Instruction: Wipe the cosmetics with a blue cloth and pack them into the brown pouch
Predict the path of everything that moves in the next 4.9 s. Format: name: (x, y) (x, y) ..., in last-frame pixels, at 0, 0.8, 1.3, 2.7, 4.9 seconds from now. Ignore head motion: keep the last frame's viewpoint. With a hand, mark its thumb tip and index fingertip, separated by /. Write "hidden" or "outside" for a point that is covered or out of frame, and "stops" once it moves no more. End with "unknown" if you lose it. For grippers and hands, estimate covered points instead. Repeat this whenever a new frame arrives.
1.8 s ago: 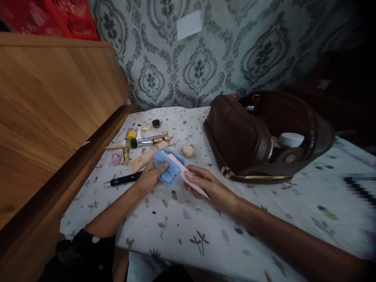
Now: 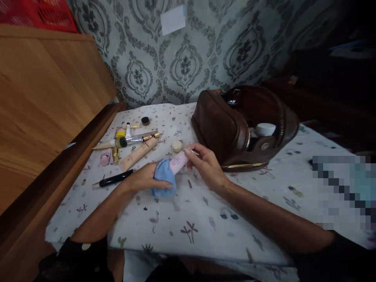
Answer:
blue cloth: (163, 177) (169, 169) (154, 169) (179, 156) (143, 157)
pink tube with silver cap: (179, 161) (177, 164) (170, 162) (180, 171) (179, 161)
left hand: (172, 187)/(172, 174) (172, 179)/(171, 172) (163, 177)/(160, 171) (177, 154)/(169, 156) (143, 157)/(139, 145)
right hand: (183, 150)/(184, 154) (175, 165)/(177, 163) (178, 158)/(177, 152) (172, 172)/(174, 176) (185, 154)/(182, 161)

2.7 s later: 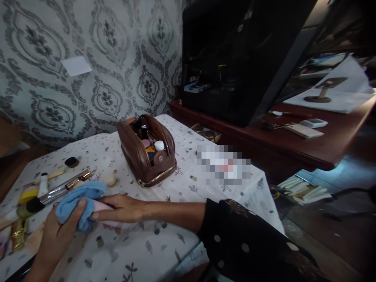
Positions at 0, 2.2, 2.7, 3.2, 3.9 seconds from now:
blue cloth: (79, 204) (62, 212) (72, 207) (83, 202) (90, 205)
pink tube with silver cap: (102, 211) (92, 205) (127, 191) (129, 184) (141, 176)
left hand: (89, 197)/(86, 200) (68, 211)/(58, 198) unknown
right hand: (87, 220)/(98, 219) (95, 195)/(99, 200) (131, 188)/(124, 190) (129, 188)/(126, 185) (149, 176)/(142, 174)

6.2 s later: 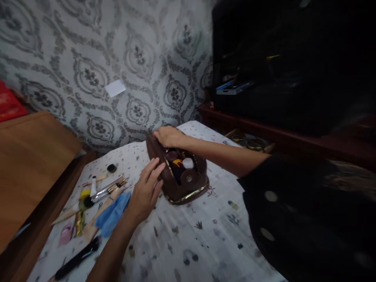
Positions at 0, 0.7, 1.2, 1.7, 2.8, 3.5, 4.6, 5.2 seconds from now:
cream tube with white cap: (66, 215) (66, 215) (66, 215) (66, 215) (78, 208) (77, 207) (116, 198) (122, 203)
left hand: (161, 180)/(165, 163) (130, 192)/(131, 180) (104, 203)/(108, 205) (85, 206)/(86, 200) (69, 216)/(77, 202) (72, 214)/(72, 206) (113, 204)/(112, 195) (123, 208)/(121, 206)
right hand: (154, 132)/(159, 137) (146, 171)/(145, 169) (130, 226)/(122, 225) (130, 229)/(122, 231) (130, 230)/(126, 233) (131, 231)/(126, 234) (133, 228)/(126, 228) (138, 213)/(132, 214)

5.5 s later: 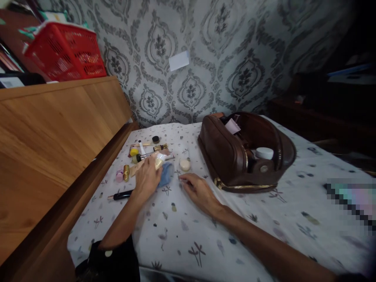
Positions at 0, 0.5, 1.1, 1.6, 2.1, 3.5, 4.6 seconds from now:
blue cloth: (166, 174) (169, 172) (168, 172) (176, 184) (180, 178) (168, 179) (170, 179)
cream tube with white cap: (157, 162) (175, 183) (182, 180) (178, 186) (181, 189) (184, 180) (186, 177)
left hand: (160, 166)/(155, 162) (169, 178)/(176, 176) (165, 177)/(169, 173) (172, 169)/(175, 165) (175, 171)/(170, 180) (170, 168)/(170, 173) (171, 172)/(172, 164)
right hand: (183, 182)/(177, 180) (182, 178)/(179, 179) (181, 191)/(180, 171) (171, 196)/(172, 174) (175, 203)/(176, 186) (183, 188)/(179, 178) (183, 185)/(181, 174)

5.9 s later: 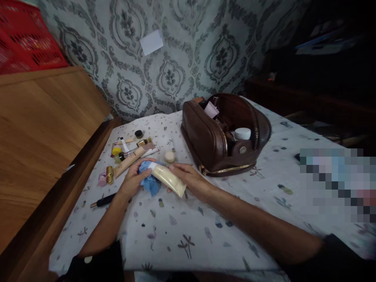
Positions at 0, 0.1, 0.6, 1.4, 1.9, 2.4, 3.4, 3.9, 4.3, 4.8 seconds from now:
blue cloth: (149, 178) (149, 178) (149, 177) (148, 176) (149, 178) (153, 170) (156, 175) (159, 173) (150, 175) (156, 173)
cream tube with white cap: (169, 179) (169, 179) (165, 173) (165, 190) (167, 192) (165, 180) (161, 186) (159, 183) stops
left hand: (152, 169)/(153, 162) (152, 169)/(153, 162) (152, 167)/(154, 162) (148, 161)/(154, 170) (155, 164)/(152, 172) (160, 166)/(162, 163) (161, 181)/(161, 180) (159, 174)/(166, 166) (154, 176)/(155, 176) (159, 177)/(161, 176)
right hand: (165, 166)/(162, 172) (167, 164)/(162, 174) (166, 182)/(164, 173) (158, 180)/(159, 185) (157, 192)/(161, 185) (161, 185)/(162, 166) (164, 174)/(171, 171) (164, 174)/(163, 166) (165, 168)/(168, 167) (164, 173)/(167, 171)

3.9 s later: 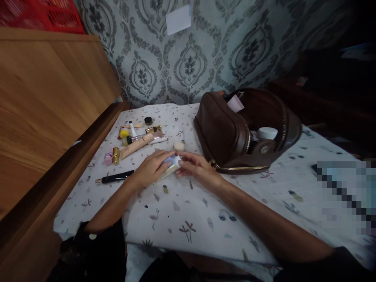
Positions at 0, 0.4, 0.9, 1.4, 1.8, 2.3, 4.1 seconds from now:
blue cloth: (170, 160) (160, 160) (167, 159) (172, 157) (156, 159) (166, 153) (184, 149)
cream tube with white cap: (169, 169) (170, 166) (170, 168) (179, 161) (171, 160) (177, 159) (181, 166)
left hand: (171, 161)/(178, 155) (164, 162)/(164, 163) (169, 164)/(171, 163) (174, 163)/(176, 161) (161, 160)/(161, 160) (166, 159)/(169, 157) (183, 134)/(177, 136)
right hand: (176, 162)/(173, 154) (178, 156)/(179, 156) (176, 160)/(177, 160) (179, 158)/(177, 153) (178, 159)/(178, 153) (180, 153)/(185, 161) (175, 161)/(178, 162)

